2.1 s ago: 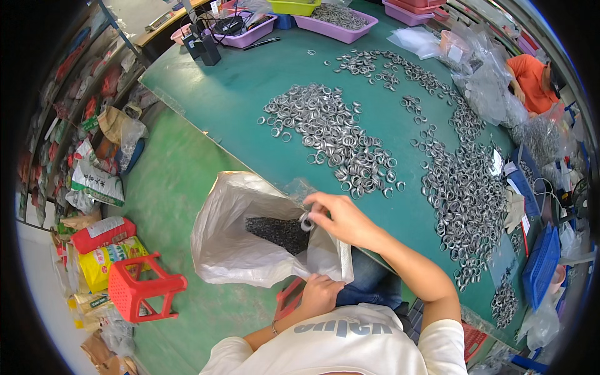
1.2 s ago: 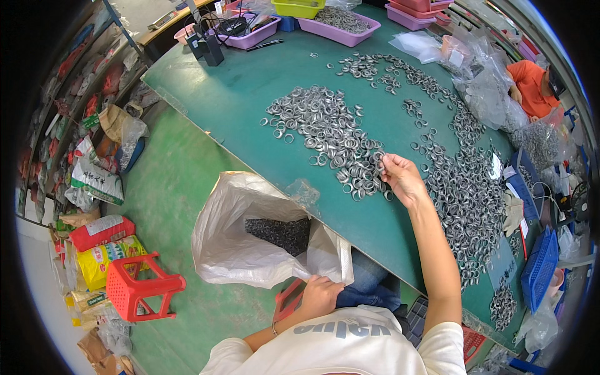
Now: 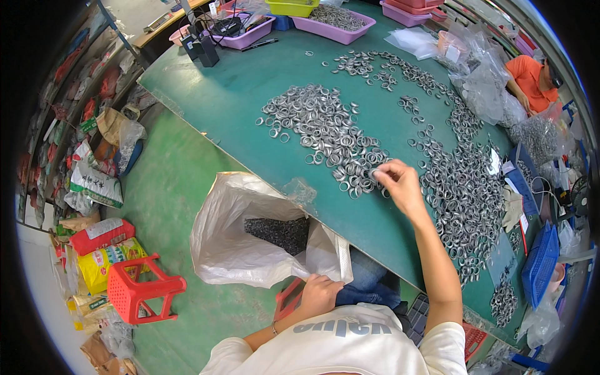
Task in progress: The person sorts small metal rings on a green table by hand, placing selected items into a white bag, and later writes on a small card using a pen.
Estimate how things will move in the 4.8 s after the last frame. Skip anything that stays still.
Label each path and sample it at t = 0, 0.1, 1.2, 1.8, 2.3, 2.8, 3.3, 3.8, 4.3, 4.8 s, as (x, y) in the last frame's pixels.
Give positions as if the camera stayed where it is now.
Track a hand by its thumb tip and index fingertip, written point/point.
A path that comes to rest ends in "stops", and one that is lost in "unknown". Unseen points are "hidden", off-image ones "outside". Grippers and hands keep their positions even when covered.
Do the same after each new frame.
small bunch of metal rings: (375, 175) (362, 185) hidden hidden hidden hidden hidden hidden hidden hidden
small bunch of metal rings: hidden hidden (387, 171) (341, 192) hidden hidden hidden hidden hidden hidden
small bunch of metal rings: hidden hidden hidden hidden hidden (374, 164) (381, 164) (382, 163) (383, 177) (389, 173)
right hand: (376, 175)/(377, 173) (364, 185)/(362, 184) (386, 171)/(387, 164) (344, 195)/(342, 192) (384, 173)/(380, 166) (377, 166)/(377, 161) (383, 162)/(380, 162) (378, 167)/(376, 160) (379, 183)/(382, 176) (387, 175)/(389, 172)

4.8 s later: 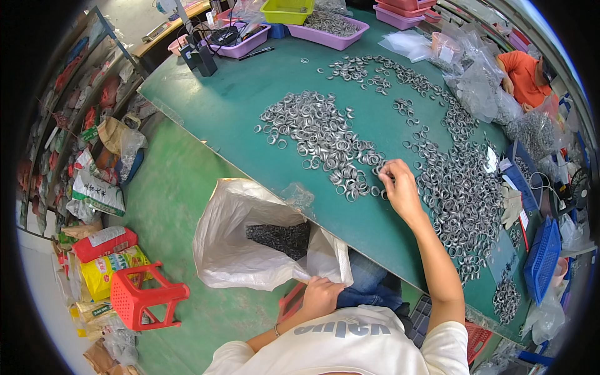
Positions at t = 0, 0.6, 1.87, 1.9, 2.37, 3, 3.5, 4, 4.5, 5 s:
small bunch of metal rings: (383, 175) (376, 185) (289, 246) (289, 246) hidden hidden hidden hidden hidden hidden
small bunch of metal rings: hidden hidden hidden hidden (364, 187) (308, 226) hidden hidden hidden hidden
small bunch of metal rings: hidden hidden hidden hidden hidden hidden (371, 184) (363, 173) (290, 249) hidden
right hand: (381, 177)/(383, 174) (373, 194)/(376, 188) (337, 217)/(336, 208) (344, 211)/(344, 201) (362, 192)/(365, 186) (312, 228)/(311, 223) (367, 189)/(372, 186) (358, 176)/(363, 173) (340, 180)/(349, 176) (353, 181)/(355, 180)

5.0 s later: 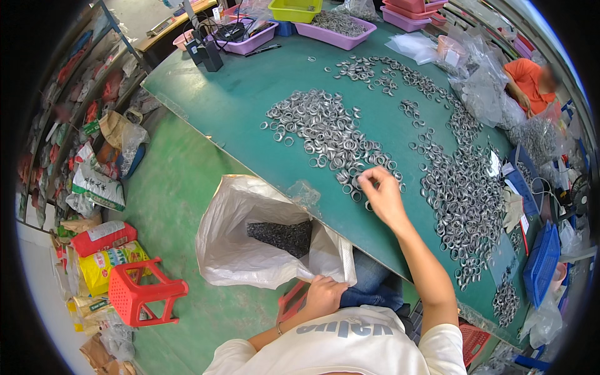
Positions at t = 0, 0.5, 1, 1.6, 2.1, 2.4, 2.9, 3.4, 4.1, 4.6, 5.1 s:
small bunch of metal rings: hidden (358, 171) (348, 174) (294, 237) hidden hidden hidden hidden hidden hidden hidden
small bunch of metal rings: hidden hidden hidden hidden (332, 185) (325, 197) hidden hidden hidden hidden hidden
right hand: (360, 181)/(361, 180) (358, 176)/(358, 173) (346, 178)/(349, 174) (321, 203)/(325, 199) (334, 193)/(335, 186) (323, 202)/(326, 197) (339, 167)/(344, 160) (347, 157)/(346, 151) (347, 166)/(352, 163) (361, 169)/(364, 164) (368, 174)/(364, 167)

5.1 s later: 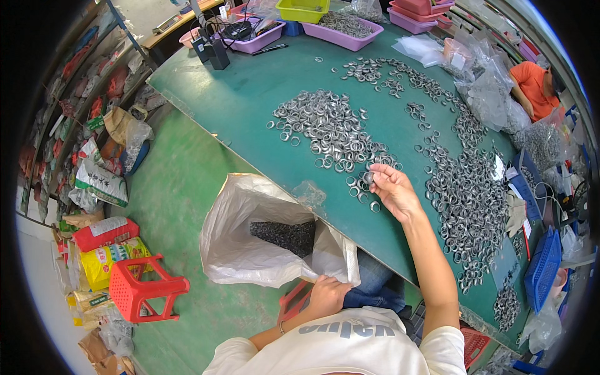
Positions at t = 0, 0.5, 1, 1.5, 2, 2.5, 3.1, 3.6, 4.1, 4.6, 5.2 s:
small bunch of metal rings: (369, 177) (299, 240) hidden hidden hidden hidden hidden hidden hidden hidden hidden
small bunch of metal rings: hidden hidden hidden hidden (361, 147) (375, 141) (330, 209) hidden hidden hidden hidden
small bunch of metal rings: hidden hidden hidden hidden hidden hidden hidden (375, 146) (379, 145) (349, 177) hidden
right hand: (373, 175)/(369, 169) (352, 185)/(353, 181) (371, 150)/(376, 150) (371, 144)/(373, 142) (359, 150)/(360, 143) (380, 146)/(378, 141) (332, 212)/(330, 208) (377, 146)/(378, 144) (382, 143)/(383, 141) (351, 176)/(349, 176) (389, 150)/(390, 146)

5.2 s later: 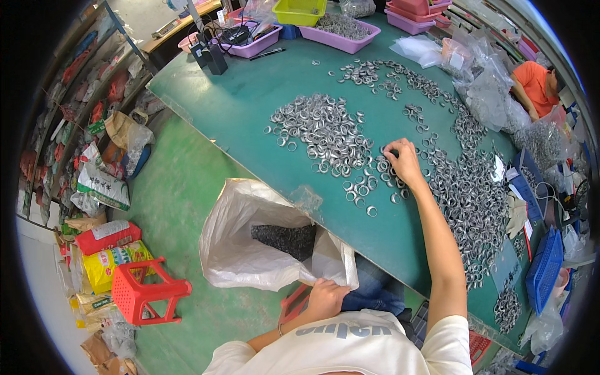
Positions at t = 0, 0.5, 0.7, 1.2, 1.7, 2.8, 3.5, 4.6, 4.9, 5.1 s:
small bunch of metal rings: (385, 151) (384, 146) (373, 144) (362, 162) hidden hidden hidden hidden hidden hidden
right hand: (387, 153)/(388, 149) (383, 150)/(388, 146) (375, 145)/(377, 141) (364, 163)/(360, 163) (378, 152)/(377, 145) (383, 172)/(383, 165) (382, 175)/(384, 170) (367, 209)/(374, 185) (392, 180)/(391, 171) (387, 170)/(386, 163)

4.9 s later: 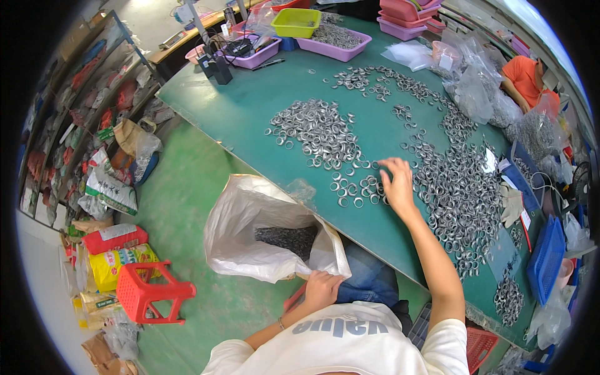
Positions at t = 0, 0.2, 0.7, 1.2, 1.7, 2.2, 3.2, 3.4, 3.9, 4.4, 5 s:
small bunch of metal rings: hidden (376, 163) (385, 184) (336, 224) hidden hidden hidden hidden hidden hidden hidden
small bunch of metal rings: hidden hidden hidden hidden (391, 202) (381, 185) (343, 207) (308, 225) hidden hidden hidden
small bunch of metal rings: hidden hidden hidden hidden hidden hidden hidden hidden hidden (368, 192) (375, 180)
right hand: (382, 173)/(381, 164) (378, 165)/(377, 159) (387, 188)/(384, 180) (336, 229)/(334, 225) (389, 205)/(393, 198) (383, 188)/(383, 183) (345, 210)/(346, 206) (314, 230)/(315, 224) (339, 170)/(340, 150) (367, 198)/(367, 191) (372, 184)/(373, 175)

